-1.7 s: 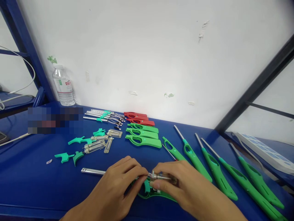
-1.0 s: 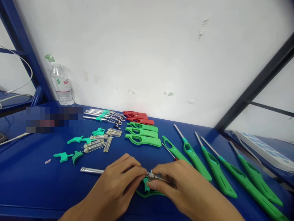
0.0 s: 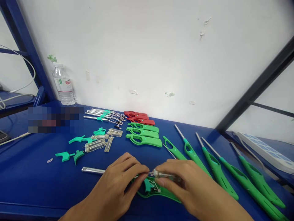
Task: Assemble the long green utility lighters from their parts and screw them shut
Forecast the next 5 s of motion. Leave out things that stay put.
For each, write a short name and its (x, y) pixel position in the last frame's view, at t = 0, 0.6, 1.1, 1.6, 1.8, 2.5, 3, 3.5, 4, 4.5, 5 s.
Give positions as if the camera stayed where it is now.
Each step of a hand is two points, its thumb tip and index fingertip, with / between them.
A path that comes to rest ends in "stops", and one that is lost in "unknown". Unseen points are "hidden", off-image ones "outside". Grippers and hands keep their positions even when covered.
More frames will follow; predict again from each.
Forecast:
left hand: (145, 171)/(153, 175) (142, 171)/(150, 180) (143, 172)/(151, 181) (142, 172)/(151, 181) (142, 173)/(151, 182) (142, 173)/(152, 182) (144, 170)/(152, 177) (145, 172)/(151, 182) (143, 171)/(150, 182) (143, 171)/(154, 174) (145, 183)/(155, 183)
right hand: (155, 177)/(152, 186) (155, 179)/(162, 197) (154, 180)/(168, 198) (154, 181)/(165, 197) (154, 181)/(168, 198) (154, 182)/(167, 198) (155, 181)/(166, 197) (153, 182)/(162, 197) (152, 184)/(161, 198) (156, 180)/(153, 183) (164, 181)/(162, 181)

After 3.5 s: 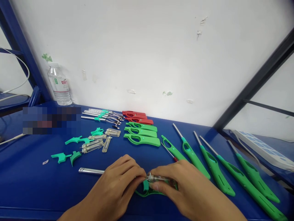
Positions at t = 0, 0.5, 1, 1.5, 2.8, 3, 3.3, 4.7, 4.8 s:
clear plastic fuel tank: (162, 179) (161, 179) (163, 175) (167, 177) (168, 179) stops
left hand: (142, 171)/(148, 182) (141, 171)/(147, 182) (140, 170)/(152, 173) (143, 183)/(153, 182) (143, 185)/(153, 184) (142, 185)/(154, 184) (144, 184)/(153, 185) (143, 185)/(156, 181) (144, 184)/(157, 181)
right hand: (151, 182)/(160, 197) (150, 184)/(158, 197) (154, 179)/(151, 183) (162, 180)/(160, 181) (165, 181)/(157, 184) (166, 187)/(157, 184) (166, 185)/(162, 185) (162, 182)/(157, 183) (162, 180)/(157, 184)

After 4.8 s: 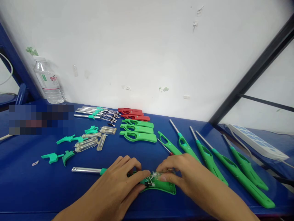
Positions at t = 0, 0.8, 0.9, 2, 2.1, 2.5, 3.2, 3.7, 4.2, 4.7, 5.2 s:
right hand: (158, 176)/(153, 180) (161, 179)/(155, 180) (160, 179)/(154, 180) (160, 175)/(148, 176) (161, 175)/(149, 175) (162, 175)/(149, 174) (160, 174)/(151, 174) (162, 175)/(154, 175) stops

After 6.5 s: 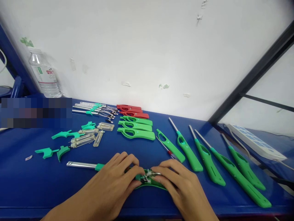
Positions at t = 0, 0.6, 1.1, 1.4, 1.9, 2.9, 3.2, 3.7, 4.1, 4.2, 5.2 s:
left hand: (137, 177)/(145, 178) (135, 175)/(148, 177) (136, 175)/(147, 180) (136, 176)/(147, 179) (133, 174)/(147, 178) (135, 176)/(149, 173) (134, 178)/(149, 173) (135, 177)/(150, 174) (136, 177)/(150, 174) (136, 178)/(150, 174) (132, 177)/(145, 181)
right hand: (159, 175)/(150, 173) (158, 173)/(146, 171) (158, 173)/(146, 171) (158, 173)/(146, 171) (157, 173)/(145, 171) (159, 171)/(149, 167) (179, 154)/(174, 147) (175, 155)/(172, 152) (164, 162)/(167, 173) (164, 163)/(168, 174) (164, 162)/(171, 178)

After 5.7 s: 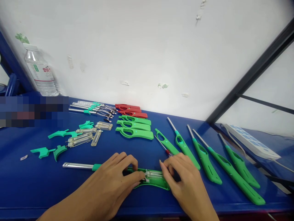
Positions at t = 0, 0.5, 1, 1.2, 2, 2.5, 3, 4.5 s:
green lighter cover half: (169, 145) (169, 145) (169, 146) (169, 146) (170, 147) (175, 144) (148, 169) (145, 161)
left hand: (128, 176)/(143, 180) (130, 175)/(143, 178) (133, 177)/(147, 174) (132, 176)/(147, 170) (112, 172)/(141, 159) (116, 159)/(134, 153) (111, 155)/(128, 149) (120, 165)/(117, 179)
right hand: (162, 162)/(170, 177) (179, 153)/(177, 160) (178, 154)/(173, 148) (174, 153)/(172, 149) (172, 154)/(169, 154) (179, 156)/(180, 150) (165, 183)/(158, 177) (155, 171)/(149, 168)

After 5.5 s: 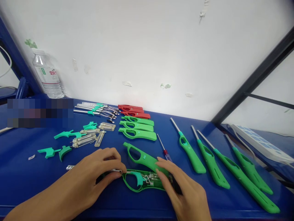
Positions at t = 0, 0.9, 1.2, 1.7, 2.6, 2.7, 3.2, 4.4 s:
green lighter cover half: (149, 160) (148, 179) (149, 180) stops
left hand: (121, 168)/(127, 174) (117, 169)/(129, 171) (118, 169)/(130, 173) (119, 166)/(128, 177) (118, 171)/(132, 178) (118, 171)/(132, 176) (117, 173)/(130, 175) (118, 167)/(131, 174)
right hand: (161, 173)/(155, 165) (168, 187)/(159, 186) (166, 188)/(159, 185) (162, 190)/(152, 177) (160, 188)/(152, 179) (160, 188)/(152, 179) (162, 188)/(155, 178) (161, 186)/(153, 176)

